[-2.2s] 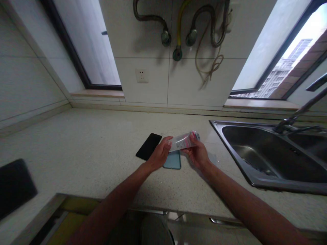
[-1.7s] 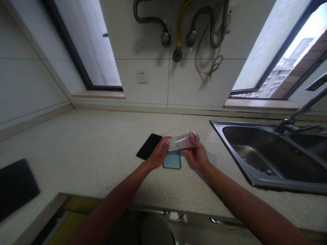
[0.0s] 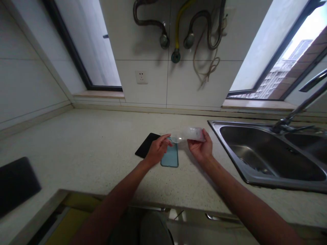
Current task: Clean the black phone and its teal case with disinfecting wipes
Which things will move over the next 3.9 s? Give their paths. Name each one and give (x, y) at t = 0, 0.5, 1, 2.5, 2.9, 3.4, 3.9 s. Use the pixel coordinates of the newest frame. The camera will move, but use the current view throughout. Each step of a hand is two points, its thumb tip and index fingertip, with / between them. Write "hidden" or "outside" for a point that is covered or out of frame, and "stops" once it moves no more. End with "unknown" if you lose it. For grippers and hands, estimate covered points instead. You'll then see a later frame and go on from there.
white tube with pink label: (193, 135) (205, 127) (205, 128) (202, 129) (203, 129) (203, 130) (207, 128)
white wipe: (207, 157) (207, 157) (208, 163) (173, 140) (174, 140) (174, 139) (171, 139)
left hand: (169, 139)/(172, 136) (192, 152)/(189, 150) (200, 155)/(200, 157) (173, 133)/(175, 132) (172, 139)/(172, 131) (180, 140)/(178, 138) (170, 129)/(165, 135)
right hand: (202, 129)/(200, 131) (216, 126)/(213, 126) (215, 126)/(212, 126) (213, 126)/(210, 127) (214, 126)/(211, 126) (214, 125)/(210, 126) (219, 124)/(215, 125)

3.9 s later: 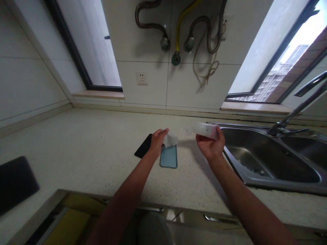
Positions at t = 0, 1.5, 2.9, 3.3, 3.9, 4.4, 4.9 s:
white tube with pink label: (205, 130) (191, 137) (194, 135) (192, 137) (187, 138) (182, 141) (196, 135)
white wipe: (170, 140) (172, 146) (169, 144) (169, 144) (169, 145) (170, 147) (171, 144)
left hand: (169, 130)/(164, 136) (168, 135)/(172, 134) (165, 134)/(170, 133) (165, 135)/(169, 134) (167, 136)/(167, 136) (168, 137)/(169, 137) (169, 134)/(172, 135)
right hand: (217, 126)/(213, 127) (187, 142)/(190, 131) (199, 129)/(197, 132) (190, 136)/(192, 136) (184, 139)/(186, 135) (179, 143)/(181, 136) (195, 133)/(197, 135)

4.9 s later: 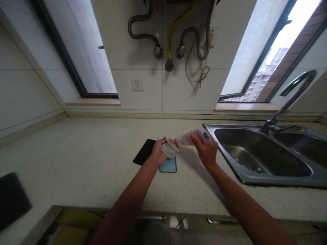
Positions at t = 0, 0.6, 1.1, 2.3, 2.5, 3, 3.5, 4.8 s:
white tube with pink label: (194, 137) (207, 134) (207, 135) (204, 138) stops
white wipe: (170, 148) (170, 147) (170, 146) (181, 150) (184, 151) (184, 152) (182, 150) (177, 141)
teal phone case: (169, 164) (169, 164) (169, 164) (169, 164) (169, 164) (173, 160) (167, 148) (174, 162)
left hand: (167, 138)/(170, 140) (166, 136)/(171, 136) (167, 135)/(173, 136) (172, 135)/(176, 141) (169, 143)/(168, 145) (168, 150)/(167, 145) (163, 138)/(168, 137) (172, 137)/(181, 143)
right hand: (192, 136)/(194, 138) (202, 130)/(204, 133) (201, 133)/(205, 128) (181, 144)/(181, 145) (183, 142)/(183, 144) (182, 141)/(183, 145) (184, 140)/(181, 144) (177, 148)/(173, 146)

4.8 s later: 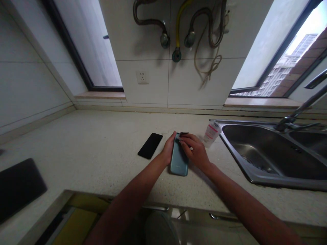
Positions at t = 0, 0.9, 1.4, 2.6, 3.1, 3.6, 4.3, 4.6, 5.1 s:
white wipe: (182, 135) (171, 151) (170, 158) (173, 158) (178, 142) (176, 141) (182, 141) stops
teal phone case: (179, 156) (171, 144) (171, 144) (172, 148) (176, 155) (177, 156) (179, 157) (181, 160) (183, 158)
left hand: (177, 131)/(186, 138) (161, 129)/(175, 131) (162, 128)/(175, 131) (166, 129)/(177, 133) (173, 132)/(183, 136) unknown
right hand: (183, 142)/(178, 141) (174, 167)/(171, 166) (175, 165)/(172, 157) (179, 163)/(180, 165) (182, 144)/(183, 148) (176, 146)/(175, 145) (185, 140)/(183, 141) (183, 140)/(179, 140) (185, 139)/(183, 140)

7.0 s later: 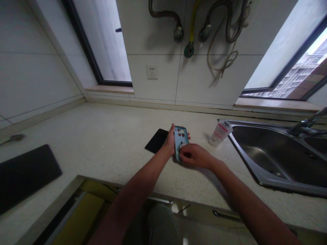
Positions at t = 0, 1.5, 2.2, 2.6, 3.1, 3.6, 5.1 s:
white wipe: (181, 147) hidden (176, 158) (196, 134) (180, 129) (179, 133) (177, 143)
teal phone case: (181, 142) (174, 136) (179, 136) (180, 139) (184, 152) (179, 142) (179, 140)
left hand: (172, 125)/(184, 128) (164, 121)/(174, 127) (176, 126)/(182, 120) (175, 125)/(183, 124) (179, 127)/(192, 131) (170, 125)/(185, 126) (172, 123)/(185, 128)
right hand: (181, 156)/(184, 161) (176, 156)/(179, 151) (181, 156)/(178, 146) (197, 131)/(197, 131) (186, 139)/(180, 132) (180, 150)/(171, 145) (182, 151)/(179, 150)

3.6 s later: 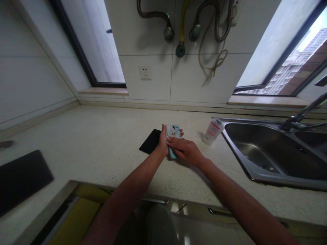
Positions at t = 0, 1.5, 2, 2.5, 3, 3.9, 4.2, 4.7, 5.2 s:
white wipe: (172, 133) (171, 143) (186, 128) (178, 139) (176, 134) (183, 131) (181, 133) (179, 136) (178, 136)
teal phone case: (173, 142) (174, 139) (180, 146) (172, 140) (176, 142) (176, 142) (174, 140) (169, 137) (169, 136)
left hand: (164, 125)/(179, 126) (166, 123)/(179, 127) (176, 127)/(188, 132) (163, 124)/(174, 126) (170, 124)/(181, 129) (168, 124)/(182, 126) (164, 123)/(179, 125) (155, 124)/(168, 123) (157, 124)/(170, 126)
right hand: (174, 149)/(165, 145) (177, 151)/(174, 150) (187, 134)/(184, 128) (178, 147)/(176, 149) (175, 143)/(171, 141) (183, 138)/(181, 136) (182, 139)/(179, 139) (180, 142)/(180, 145) (173, 151)/(170, 152)

